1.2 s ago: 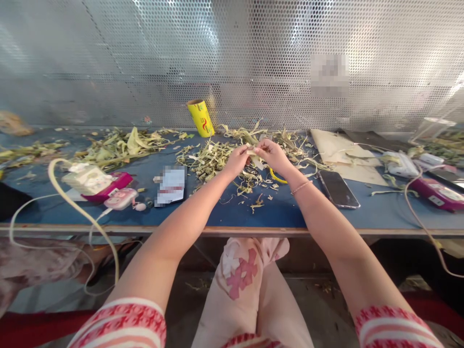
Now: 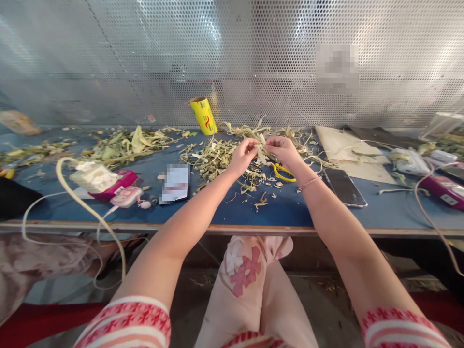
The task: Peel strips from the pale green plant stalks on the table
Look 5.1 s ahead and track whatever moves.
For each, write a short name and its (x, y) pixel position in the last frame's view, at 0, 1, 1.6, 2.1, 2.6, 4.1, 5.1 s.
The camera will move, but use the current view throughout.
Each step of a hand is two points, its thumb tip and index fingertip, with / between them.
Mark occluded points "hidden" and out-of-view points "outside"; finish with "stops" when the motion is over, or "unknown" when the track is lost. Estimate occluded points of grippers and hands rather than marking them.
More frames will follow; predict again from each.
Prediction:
left hand: (260, 148)/(259, 144) (260, 147)/(258, 144) (263, 148)/(260, 146) (256, 144)/(255, 150) (253, 144)/(252, 148) (241, 133)/(244, 137) (260, 138)/(258, 149)
right hand: (260, 146)/(265, 145) (260, 143)/(266, 145) (261, 139)/(269, 143) (260, 138)/(265, 146) (260, 140)/(262, 148) (273, 130)/(270, 137) (263, 140)/(268, 146)

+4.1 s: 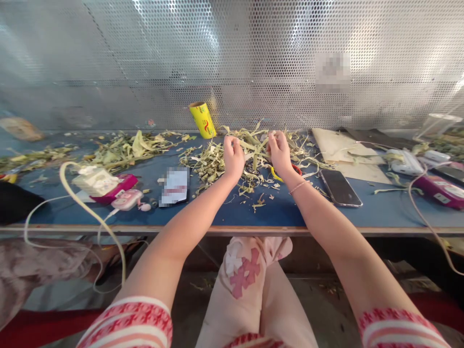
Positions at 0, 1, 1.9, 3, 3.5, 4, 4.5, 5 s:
left hand: (238, 137)/(242, 141) (257, 141)/(256, 151) (256, 143)/(253, 152) (250, 139)/(249, 147) (254, 144)/(252, 151) unknown
right hand: (269, 133)/(267, 139) (261, 143)/(265, 149) (258, 144)/(264, 149) (257, 143)/(256, 143) (261, 143)/(262, 145) (256, 143)/(256, 144) (262, 142)/(263, 145) (257, 146)/(259, 152)

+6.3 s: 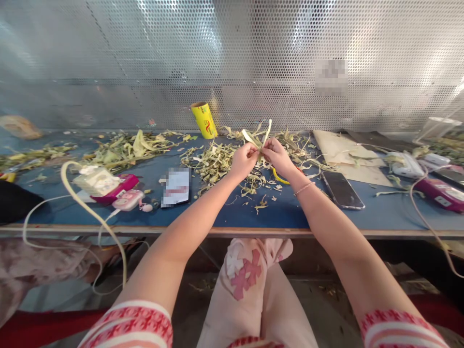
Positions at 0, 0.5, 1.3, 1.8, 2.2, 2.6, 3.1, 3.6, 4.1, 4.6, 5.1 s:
left hand: (258, 153)/(258, 154) (256, 152)/(257, 151) (258, 151)/(257, 154) (254, 144)/(253, 149) (254, 152)/(254, 153) stops
right hand: (262, 150)/(265, 148) (263, 152)/(264, 156) (262, 153)/(261, 156) (259, 154)/(260, 158) (258, 153)/(261, 157) (262, 153)/(261, 152) (260, 156)/(257, 153) (259, 157)/(256, 154) (258, 157)/(257, 153) (264, 149)/(262, 141) (262, 155)/(258, 157)

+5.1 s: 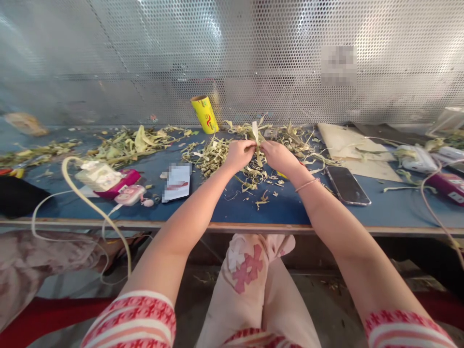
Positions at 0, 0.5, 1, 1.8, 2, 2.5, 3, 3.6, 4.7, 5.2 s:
left hand: (254, 148)/(259, 149) (254, 139)/(250, 149) (252, 133)/(253, 142) unknown

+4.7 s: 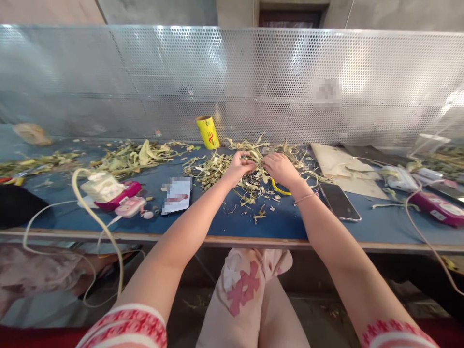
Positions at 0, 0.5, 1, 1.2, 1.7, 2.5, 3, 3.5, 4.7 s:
pale green plant stalk: (259, 161) (259, 165) (257, 165) (257, 166) (257, 167) (262, 160) (261, 170) (267, 167) (261, 158)
left hand: (257, 166)/(249, 155) (255, 167)/(255, 167) (253, 168)/(255, 169) (253, 167)/(256, 169) (253, 165)/(254, 168) (261, 163)/(259, 165) (260, 173)/(260, 164) (263, 174)/(268, 167) (262, 159)/(261, 164)
right hand: (264, 164)/(261, 162) (262, 166)/(259, 171) (261, 168)/(259, 172) (260, 168)/(258, 171) (264, 167)/(261, 170) (280, 158)/(272, 148) (264, 165)/(259, 163) (266, 165)/(265, 162) (268, 153)/(268, 151)

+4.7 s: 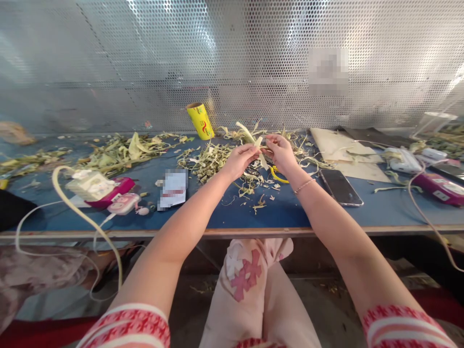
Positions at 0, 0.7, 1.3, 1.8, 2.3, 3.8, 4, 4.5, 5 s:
pale green plant stalk: (258, 146) (255, 151) (254, 152) (249, 152) (246, 159) (257, 151) (256, 150) (258, 153) (253, 156)
left hand: (259, 147)/(258, 152) (253, 146)/(251, 149) (247, 143)/(247, 148) (250, 150)/(251, 148) (251, 148)/(252, 154) (259, 158)/(262, 153) (258, 159)/(261, 149) (256, 152)/(254, 152) (247, 146)/(246, 147)
right hand: (265, 140)/(265, 137) (256, 152)/(251, 148) (274, 147)/(262, 140) (265, 148)/(259, 138) (251, 163)/(244, 162) (263, 142)/(259, 150) (259, 145)/(257, 145) (261, 151)/(259, 151) (256, 159)/(247, 155)

